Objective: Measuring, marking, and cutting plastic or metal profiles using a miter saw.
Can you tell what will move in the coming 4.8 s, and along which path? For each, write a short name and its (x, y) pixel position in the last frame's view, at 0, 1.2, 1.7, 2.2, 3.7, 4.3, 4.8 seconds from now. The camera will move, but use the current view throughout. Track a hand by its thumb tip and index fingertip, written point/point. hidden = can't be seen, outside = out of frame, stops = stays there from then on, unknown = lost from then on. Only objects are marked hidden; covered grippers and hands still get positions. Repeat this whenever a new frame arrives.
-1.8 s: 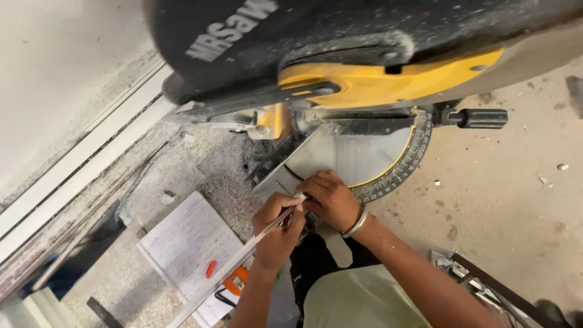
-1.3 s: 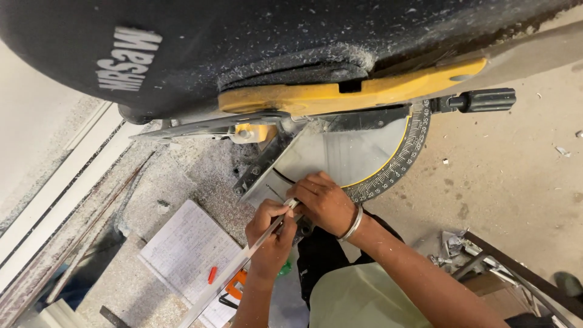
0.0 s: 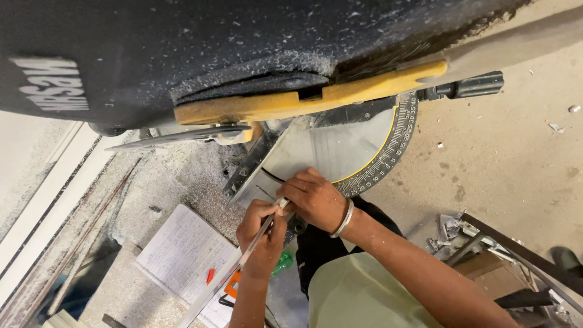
white plastic profile: (219, 281) outside (215, 302) outside hidden hidden hidden
orange ballpoint pen: (271, 223) outside hidden hidden hidden hidden outside
orange pen cap: (210, 275) (210, 275) (210, 275) (210, 275) (210, 275) (210, 275) (222, 294)
left hand: (279, 210)/(275, 208) (221, 310)/(217, 301) (226, 306)/(230, 300) outside unknown
right hand: (289, 208)/(281, 196) (303, 213)/(292, 206) (250, 259)/(251, 268) outside outside unknown

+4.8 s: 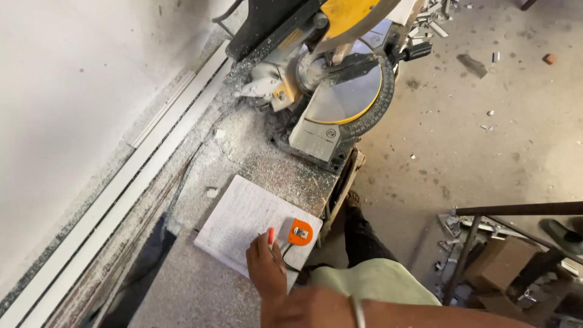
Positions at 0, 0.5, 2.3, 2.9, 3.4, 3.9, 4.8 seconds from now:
yellow and black miter saw: (323, 59) (323, 59) (323, 59) (323, 59) (323, 59) (278, 77) (283, 82)
orange ballpoint pen: (276, 258) (296, 278) hidden hidden hidden hidden hidden
left hand: (274, 242)/(267, 232) (306, 249)/(296, 242) unknown
right hand: (305, 298)/(286, 289) (320, 246)/(317, 233) unknown

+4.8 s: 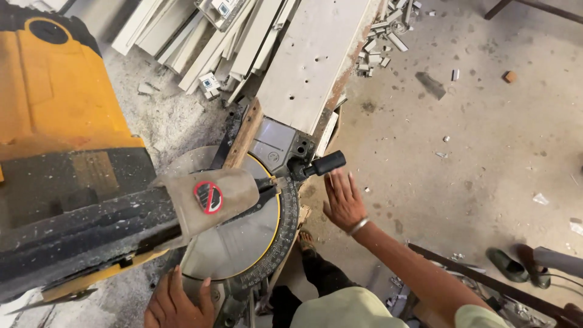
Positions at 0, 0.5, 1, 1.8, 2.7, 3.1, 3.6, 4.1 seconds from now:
yellow and black miter saw: (173, 205) (190, 208) (202, 211) (224, 199) (220, 194) (210, 190) stops
left hand: (207, 279)/(175, 271) (209, 288)/(178, 279) (209, 291)/(184, 279) (229, 298)/(214, 290) (224, 295)/(211, 283) (224, 297)/(213, 284) (222, 302)/(212, 288) (222, 295)/(212, 285)
right hand: (323, 201)/(327, 175) (295, 186)/(314, 177) (311, 203)/(326, 204) (249, 309)/(255, 320) outside outside outside (276, 327)/outside

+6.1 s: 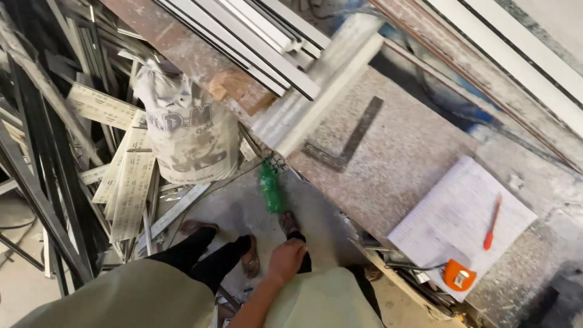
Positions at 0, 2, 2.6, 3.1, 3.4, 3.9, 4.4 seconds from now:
left hand: (307, 249)/(304, 249) (220, 209)/(222, 209) unknown

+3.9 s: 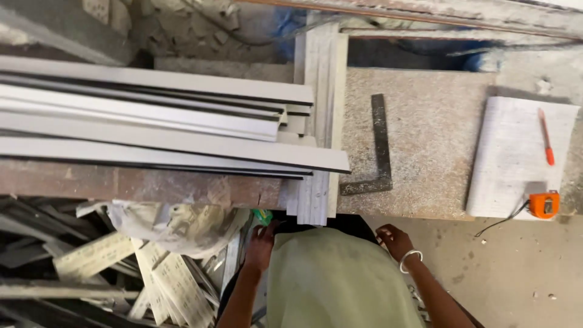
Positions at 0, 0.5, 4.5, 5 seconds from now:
left hand: (267, 242)/(271, 234) (284, 240)/(283, 229) unknown
right hand: (380, 230)/(377, 229) (303, 227)/(308, 225) unknown

